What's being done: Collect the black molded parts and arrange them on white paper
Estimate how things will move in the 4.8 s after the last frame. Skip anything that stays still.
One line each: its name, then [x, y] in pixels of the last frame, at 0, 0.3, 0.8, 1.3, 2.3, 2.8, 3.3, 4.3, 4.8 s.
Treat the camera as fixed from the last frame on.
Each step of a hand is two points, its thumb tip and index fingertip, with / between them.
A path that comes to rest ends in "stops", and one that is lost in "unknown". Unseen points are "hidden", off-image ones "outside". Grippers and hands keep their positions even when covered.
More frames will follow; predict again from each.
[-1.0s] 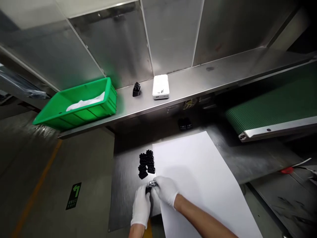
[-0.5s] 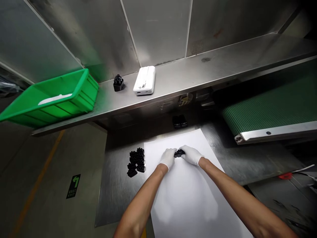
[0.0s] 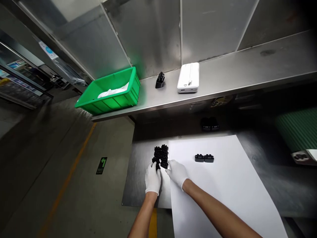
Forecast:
black molded part: [157, 165] [157, 169] [152, 170] [202, 169] [204, 160] stops
black molded part: [164, 165] [161, 164] [158, 165] [210, 170] [215, 161] stops
left hand: [156, 169]/[155, 162] [157, 173]/[158, 164] [150, 172]/[153, 167] [199, 169]/[204, 168] [188, 166]/[182, 155] [156, 163]/[155, 157] [156, 166]/[158, 160] [154, 160]/[154, 147] [156, 161]/[155, 144]
right hand: [167, 169]/[166, 164] [162, 170]/[162, 164] [158, 167]/[157, 161] [213, 175]/[207, 167] [211, 166]/[213, 162] [162, 160]/[163, 158] [164, 162]/[163, 160] [165, 159]/[168, 150] [162, 160]/[165, 143]

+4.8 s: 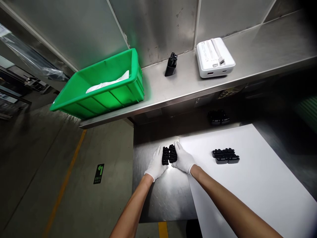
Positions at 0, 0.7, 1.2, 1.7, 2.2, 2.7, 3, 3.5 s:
black molded part: [217, 153] [217, 153] [217, 153] [217, 153] [217, 153] [217, 153] [217, 153] [220, 165]
black molded part: [229, 152] [229, 152] [229, 152] [229, 152] [229, 152] [229, 152] [227, 155] [228, 168]
black molded part: [221, 159] [221, 159] [225, 159] [215, 173] [164, 165] stops
black molded part: [233, 159] [233, 159] [234, 158] [204, 162] [177, 166] [176, 162] stops
left hand: [166, 166]/[162, 146] [174, 163]/[164, 144] [225, 167]/[224, 156] [214, 177]/[214, 173] [163, 171]/[163, 162] [162, 168]/[157, 158] [198, 169]/[196, 155] [218, 169]/[221, 160]
right hand: [173, 164]/[173, 144] [180, 164]/[178, 148] [234, 163]/[235, 155] unknown

